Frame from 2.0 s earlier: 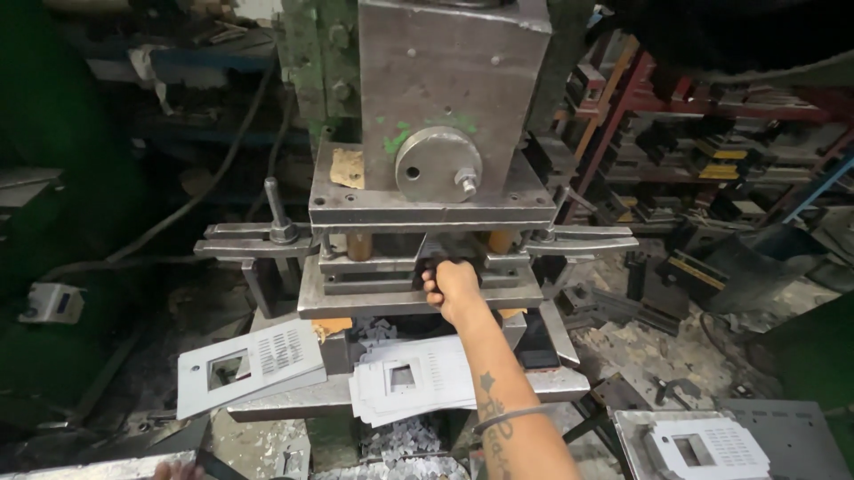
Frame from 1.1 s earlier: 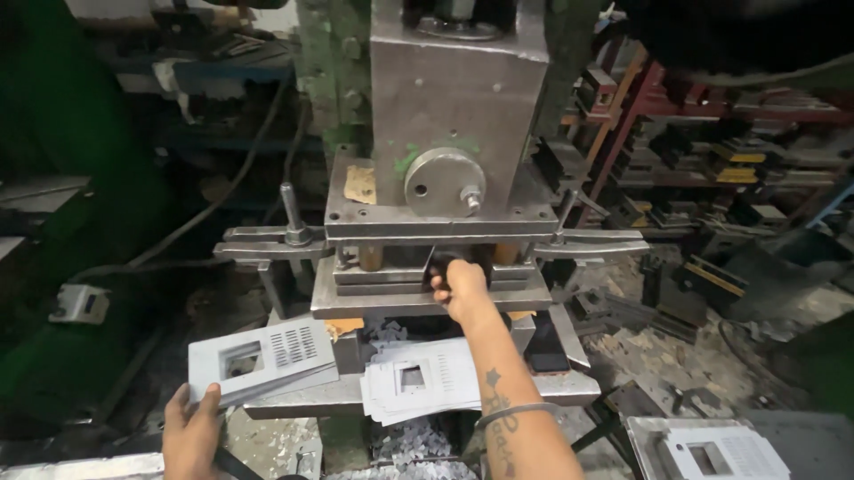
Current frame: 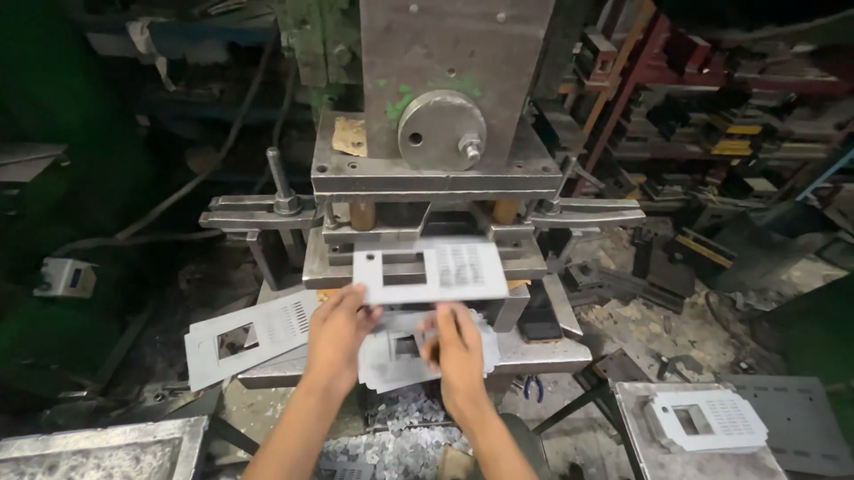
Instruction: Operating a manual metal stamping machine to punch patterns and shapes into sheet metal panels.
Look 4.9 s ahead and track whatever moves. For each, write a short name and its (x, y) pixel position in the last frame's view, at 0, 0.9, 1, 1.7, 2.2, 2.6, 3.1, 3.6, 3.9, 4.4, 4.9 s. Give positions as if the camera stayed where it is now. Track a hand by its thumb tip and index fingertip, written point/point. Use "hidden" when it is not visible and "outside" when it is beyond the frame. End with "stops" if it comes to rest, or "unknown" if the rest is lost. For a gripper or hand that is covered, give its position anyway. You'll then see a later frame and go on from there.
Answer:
grey slotted metal panel: (430, 272) (454, 218) (453, 214) (447, 223) (448, 229) (436, 315) (425, 335) stops
grey slotted metal panel: (254, 337) (254, 337) (254, 337) (259, 330) (259, 371) (306, 339) (422, 263) (417, 269) (437, 248) (455, 210) (453, 211)
right hand: (445, 311)/(432, 314) (447, 238)/(440, 234) (447, 237)/(438, 234) (443, 242)/(432, 242) (444, 240)/(437, 237) (457, 346)/(451, 358) (436, 322)/(423, 325) (429, 304)/(414, 307) (449, 262)/(446, 268) (449, 233)/(443, 227) (443, 235)/(436, 235)

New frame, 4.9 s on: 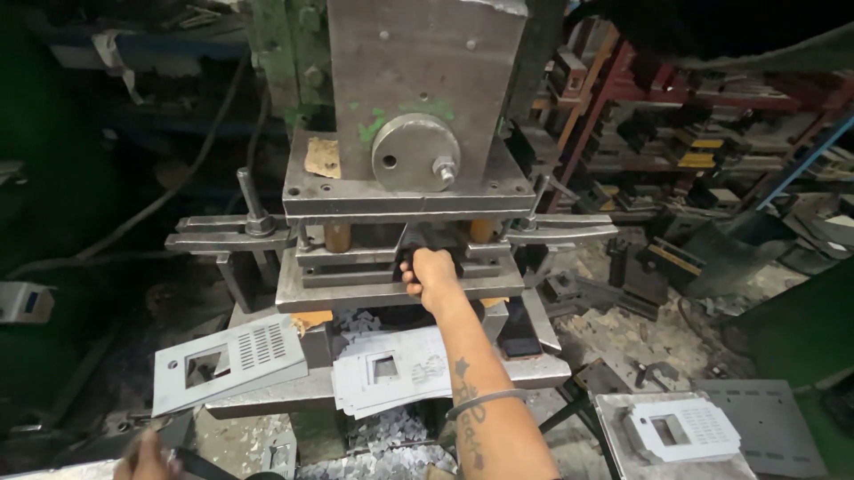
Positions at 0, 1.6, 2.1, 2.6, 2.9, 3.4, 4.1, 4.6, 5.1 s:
grey slotted metal panel: (424, 239) (422, 243) (420, 236) (399, 364) stops
grey slotted metal panel: (227, 363) hidden hidden (254, 371) (393, 305) (420, 241) (425, 232) (423, 242) (413, 247)
grey slotted metal panel: hidden (217, 365) (217, 365) (217, 365) (217, 365) (217, 365) (217, 365) (221, 357) (200, 378)
right hand: (417, 259)/(410, 259) (413, 261)/(406, 261) (419, 251)/(412, 253) (421, 394)/(413, 414) (410, 349)/(398, 346) (420, 256)/(409, 256) (422, 256)/(416, 253) (419, 257)/(410, 254) (425, 263)/(421, 272)

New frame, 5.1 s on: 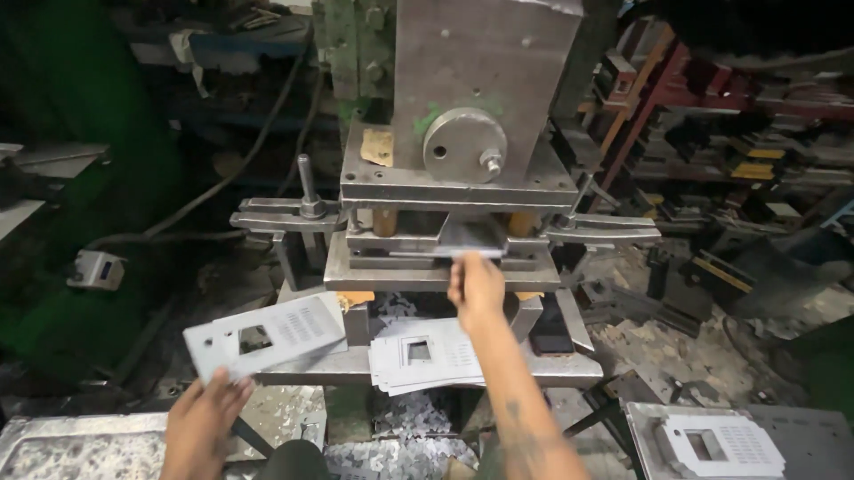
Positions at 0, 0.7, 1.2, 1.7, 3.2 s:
grey slotted metal panel: (456, 241) (437, 355) (437, 355) (437, 355) hidden
grey slotted metal panel: (264, 339) (447, 284) (471, 229) (470, 235) (443, 347)
grey slotted metal panel: hidden (278, 334) (278, 334) (278, 334) (261, 352)
left hand: (215, 373)/(225, 375) (379, 300)/(394, 302) (314, 405)/(327, 407) (194, 419)/(202, 420) (177, 398)/(188, 406)
right hand: (467, 258)/(462, 267) (461, 326)/(447, 320) (460, 250)/(451, 250) (462, 256)/(456, 254) (480, 379)/(467, 392)

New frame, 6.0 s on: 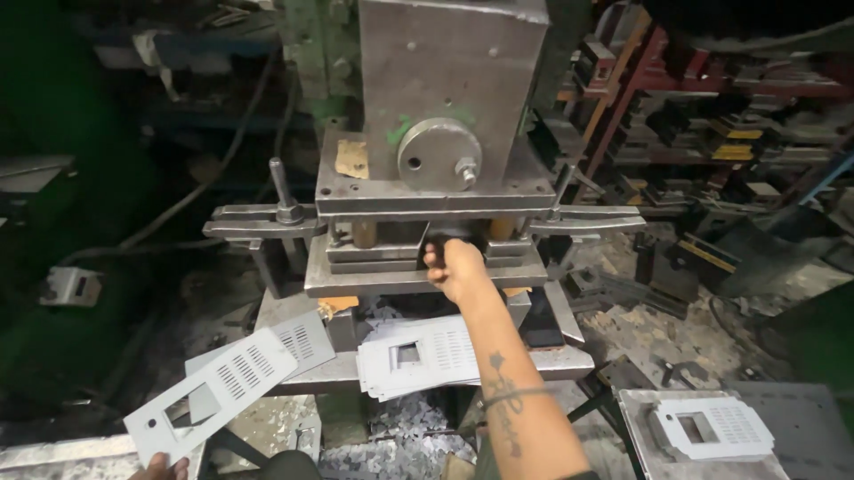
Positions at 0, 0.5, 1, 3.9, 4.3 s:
grey slotted metal panel: (451, 232) (437, 349) (431, 357) hidden hidden
grey slotted metal panel: hidden (238, 384) (304, 332) (431, 355) (428, 359)
grey slotted metal panel: (287, 347) (287, 347) hidden (310, 340) (447, 254)
right hand: (436, 244)/(432, 246) (466, 374)/(457, 389) (443, 388)/(430, 401) (461, 382)/(450, 397) (442, 271)/(429, 273)

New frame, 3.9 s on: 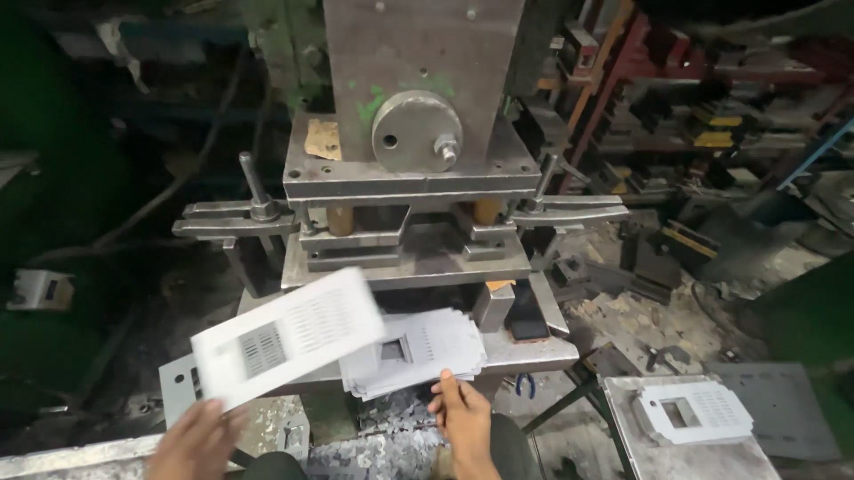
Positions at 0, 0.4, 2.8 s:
grey slotted metal panel: (288, 336) (426, 245) (417, 346)
grey slotted metal panel: (184, 381) (184, 381) (321, 320)
left hand: (228, 434)/(244, 422) (349, 299)/(364, 297) (231, 363)/(246, 362)
right hand: (445, 374)/(434, 389) (423, 262)/(410, 265) (430, 375)/(421, 391)

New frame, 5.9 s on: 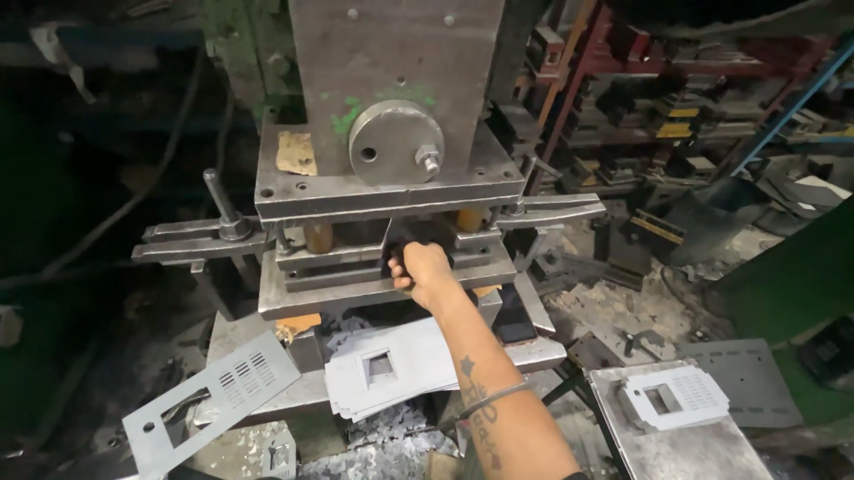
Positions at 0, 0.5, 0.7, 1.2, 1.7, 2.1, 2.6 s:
grey slotted metal panel: (414, 232) (415, 233) (416, 240) (394, 256) (393, 374) stops
grey slotted metal panel: (212, 403) (212, 403) (212, 401) (212, 400) (214, 406) (126, 472) (149, 417)
right hand: (406, 254)/(399, 254) (404, 251)/(399, 254) (406, 256)/(398, 257) (413, 266)/(410, 278) (405, 418)/(400, 441) (353, 460)/(363, 438) (351, 465)/(367, 453)

